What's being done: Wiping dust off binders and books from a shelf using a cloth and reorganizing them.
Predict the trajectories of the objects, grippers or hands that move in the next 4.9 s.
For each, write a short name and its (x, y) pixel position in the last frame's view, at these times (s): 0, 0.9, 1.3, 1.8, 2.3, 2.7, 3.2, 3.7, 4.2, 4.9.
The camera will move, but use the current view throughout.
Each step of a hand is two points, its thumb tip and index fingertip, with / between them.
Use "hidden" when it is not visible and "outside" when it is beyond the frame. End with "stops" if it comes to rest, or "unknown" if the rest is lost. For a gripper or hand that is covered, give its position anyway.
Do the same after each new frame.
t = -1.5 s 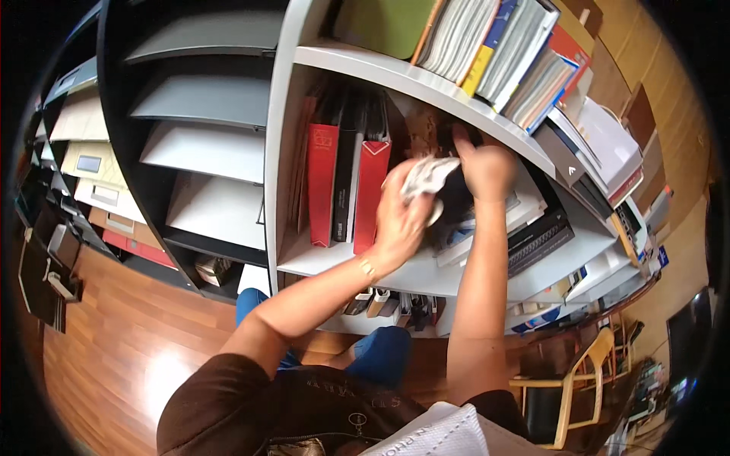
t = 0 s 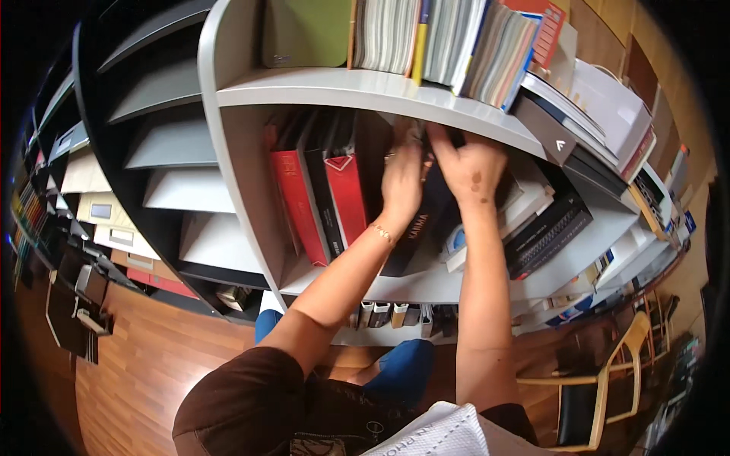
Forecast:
white dusting cloth: (408, 129) (385, 240) (437, 255) (456, 183) (405, 219) (399, 146) (404, 163) (408, 175) (408, 223) (406, 264)
navy KARMA binder: (423, 214) (399, 164) (378, 172) stops
left hand: (415, 156)/(415, 147) (399, 270)/(414, 265) (429, 257)/(437, 247) (374, 279)/(388, 253) (374, 284)/(389, 261) (374, 284)/(389, 260) unknown
right hand: (425, 125)/(443, 112) (435, 231)/(428, 216) (441, 262)/(436, 225) (487, 194)/(474, 161) (407, 221)/(409, 207) (400, 148)/(405, 132) (392, 112)/(391, 93) (407, 183)/(404, 174) (404, 239)/(405, 225) (404, 290)/(405, 269)

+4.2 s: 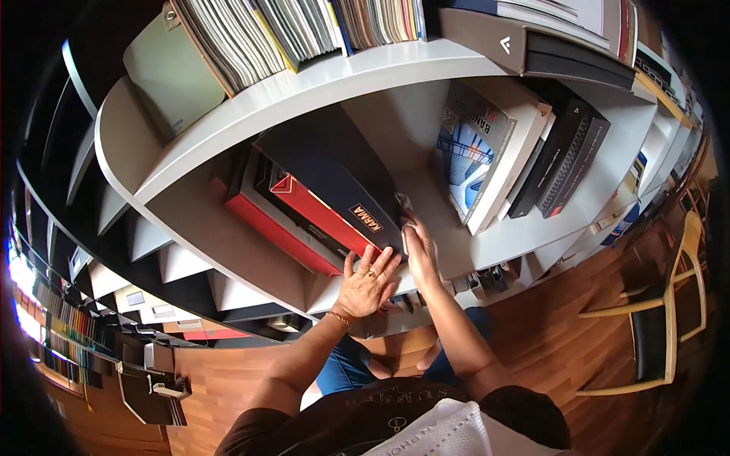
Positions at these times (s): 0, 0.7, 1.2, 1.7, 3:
white dusting cloth: (404, 206) (418, 247) hidden hidden (366, 300)
left hand: (391, 284)/(397, 259) (383, 283)/(386, 267) (385, 282)/(392, 264) (388, 283)/(396, 263) (368, 311)/(355, 280)
right hand: (404, 226)/(403, 209) (425, 275)/(419, 253) (408, 199)/(401, 175) (418, 212)/(416, 191) (369, 297)/(375, 268)

